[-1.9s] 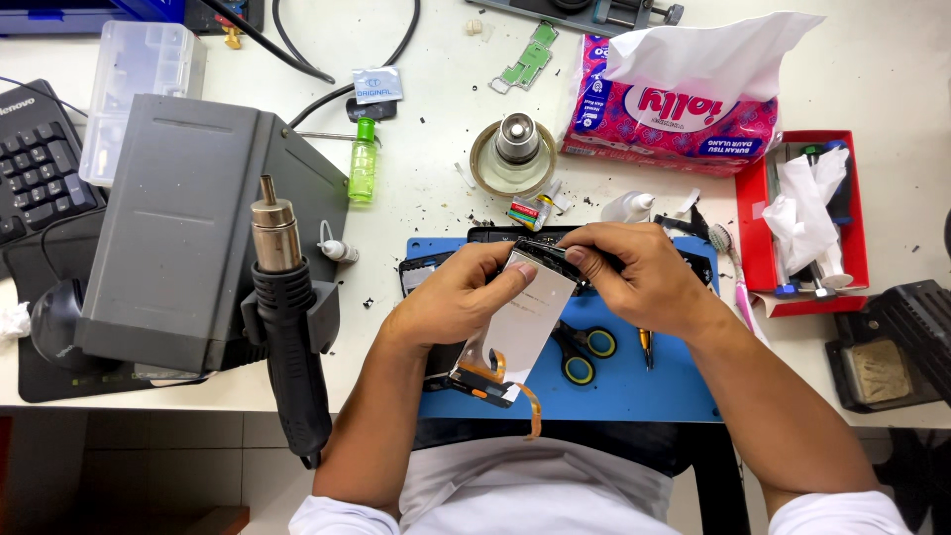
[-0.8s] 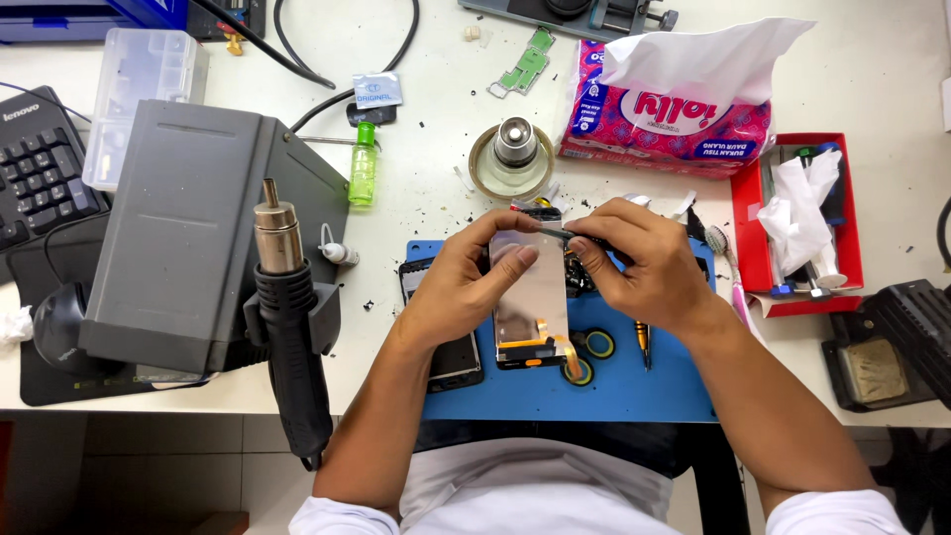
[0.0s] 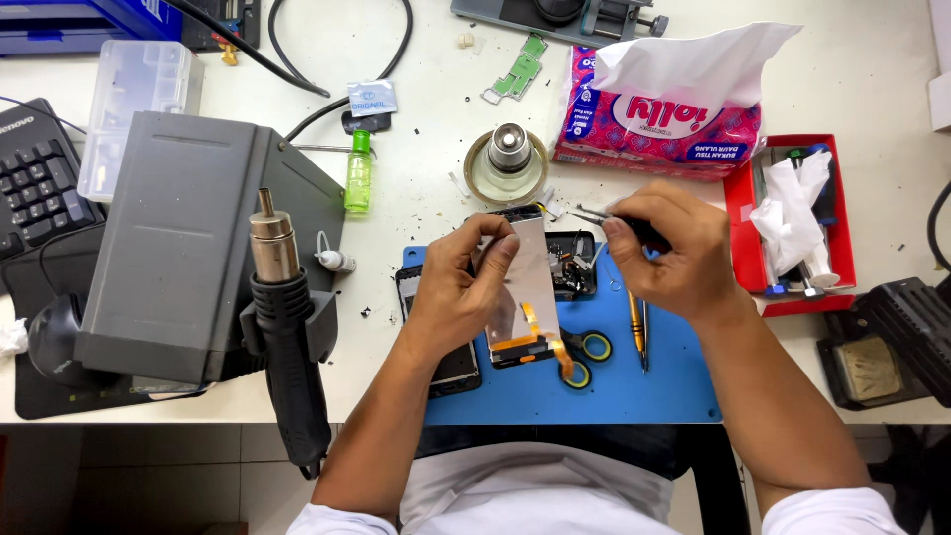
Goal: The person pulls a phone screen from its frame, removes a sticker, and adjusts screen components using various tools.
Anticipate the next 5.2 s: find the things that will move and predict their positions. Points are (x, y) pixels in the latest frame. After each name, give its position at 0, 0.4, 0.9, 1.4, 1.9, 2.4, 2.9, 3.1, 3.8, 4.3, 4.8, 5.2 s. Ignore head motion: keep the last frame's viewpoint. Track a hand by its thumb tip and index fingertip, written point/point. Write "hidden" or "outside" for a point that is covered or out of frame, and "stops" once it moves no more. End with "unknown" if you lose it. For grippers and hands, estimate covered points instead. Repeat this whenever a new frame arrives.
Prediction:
phone screen with silver back and orange flex cable: (520, 290) (525, 298) (542, 291) (536, 289) (532, 298) (533, 299) (535, 306) (533, 303) (474, 240) stops
black tweezers: (617, 224) (581, 243) (594, 227) (592, 229) (599, 222) (594, 216) (598, 216) (595, 215) (596, 261) (597, 242) (596, 238) (578, 251)
left hand: (510, 244)/(519, 253) (518, 244)/(525, 253) (461, 255)/(472, 291) (521, 261)/(515, 212) (537, 262)/(549, 265) (533, 256)/(549, 249) (538, 260)/(553, 254) (535, 255)/(548, 253) (430, 209)/(445, 194) (421, 214)/(435, 196) (420, 209)/(435, 212) (437, 224)/(451, 216)
right hand: (606, 216)/(608, 216) (552, 258)/(551, 251) (567, 244)/(572, 251) (563, 244)/(567, 251) (573, 236)/(573, 238) (575, 230)/(570, 235) (567, 222)/(572, 246) (577, 209)/(569, 245) (562, 298)/(549, 274) (561, 258)/(551, 269) (562, 263)/(545, 263) (554, 271)/(545, 283)

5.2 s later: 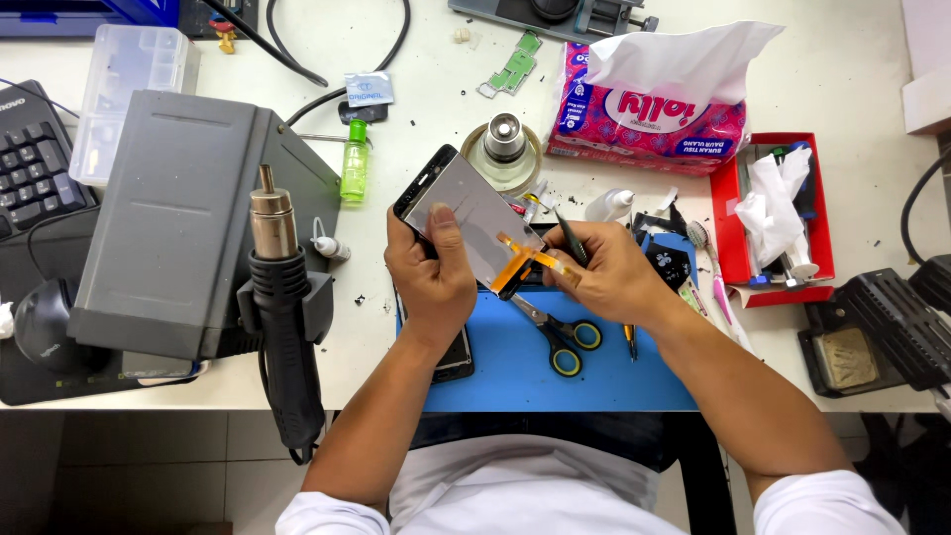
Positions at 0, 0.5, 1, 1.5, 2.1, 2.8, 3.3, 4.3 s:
phone screen with silver back and orange flex cable: (470, 220) (461, 218) (468, 220) (473, 220) (512, 246) (563, 203) (530, 236) (528, 247)
black tweezers: (571, 239) (576, 240) (566, 249) (578, 234) (576, 222) (625, 202) (588, 230) (582, 230)
left hand: (435, 207)/(448, 201) (416, 199)/(432, 195) (432, 200)/(447, 198) (434, 196)/(452, 194) (486, 206)/(501, 205) (533, 245)/(528, 272) (498, 214)/(523, 228) (476, 205)/(499, 242)
right hand: (547, 258)/(538, 270) (552, 252)/(536, 268) (555, 256)/(534, 260) (551, 240)/(541, 251) (553, 234)/(537, 232) (577, 204)/(575, 212) (541, 239)/(535, 244) (543, 241)/(539, 252)

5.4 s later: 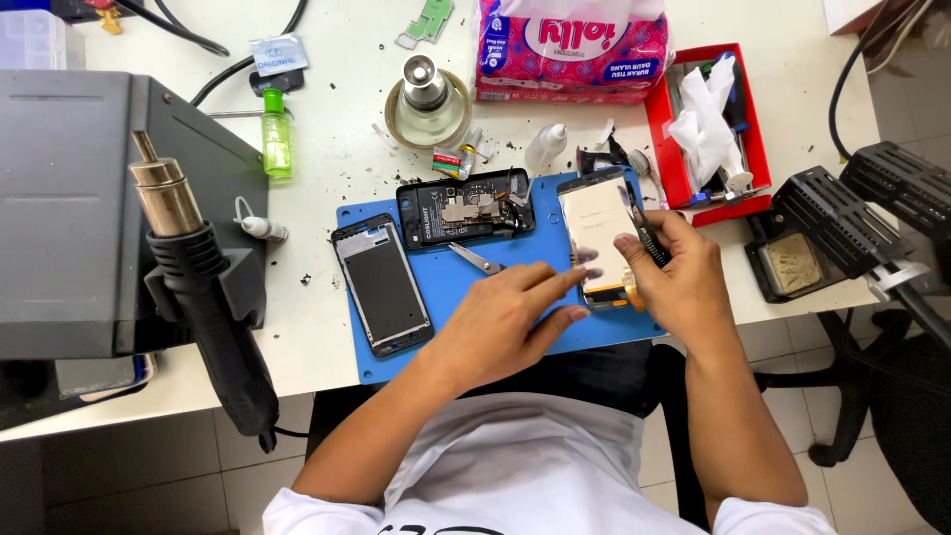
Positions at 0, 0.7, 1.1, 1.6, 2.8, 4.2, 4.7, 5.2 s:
phone screen with silver back and orange flex cable: (605, 238) (626, 232) (644, 221) (743, 204) (619, 235) (493, 314) stops
black tweezers: (645, 232) (686, 233) (697, 213) (789, 206) (635, 233) (454, 279) (433, 278) (496, 207)
scissors with black and yellow handles: (487, 267) (511, 277) (508, 286) (606, 244) hidden (635, 235) stops
black phone frame with silver border: (380, 285) (380, 285) (380, 285) (380, 285) (380, 285) (376, 285) (383, 277) (430, 230)
gold precision screwdriver: (575, 265) (575, 265) (575, 265) (591, 214) hidden (611, 236) stops
left hand: (580, 308)/(585, 274) (550, 293)/(540, 266) (530, 329)/(513, 278) (590, 284)/(616, 259) (554, 294)/(537, 271) (357, 273)/(332, 252) (337, 279)/(311, 245) (359, 181)/(457, 169)
right hand: (624, 237)/(630, 228) (646, 230)/(660, 221) (661, 215)/(665, 201) (743, 210)/(747, 197) (615, 235)/(626, 211) (442, 285)/(440, 268) (414, 287)/(411, 267) (466, 232)/(467, 203)

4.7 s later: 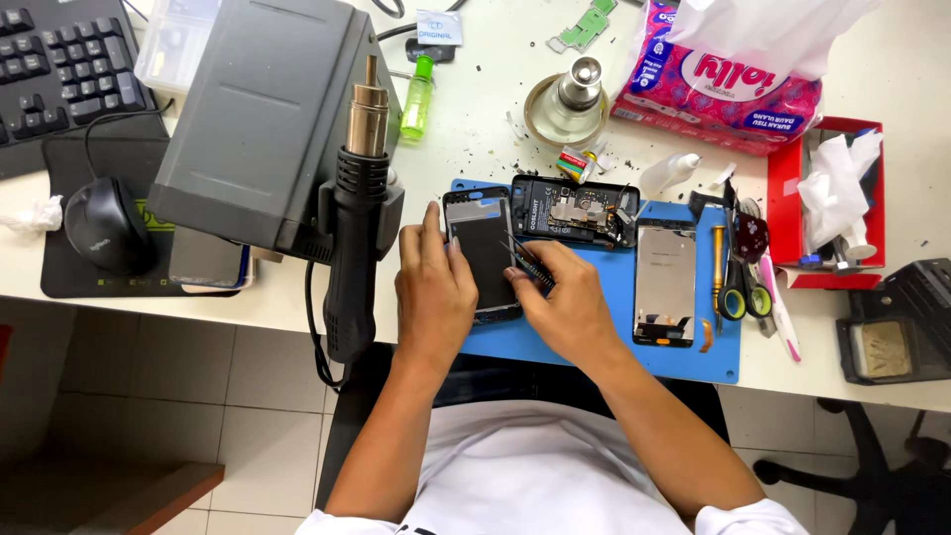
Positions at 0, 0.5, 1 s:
black tweezers: (532, 267) (627, 214) (620, 273)
black phone frame with silver border: (484, 254) (555, 220) (508, 190)
left hand: (451, 243)/(434, 206) (521, 155)/(605, 169) (442, 153)/(542, 140)
right hand: (512, 271)/(514, 252) (591, 230)/(598, 203) (602, 273)/(590, 252)

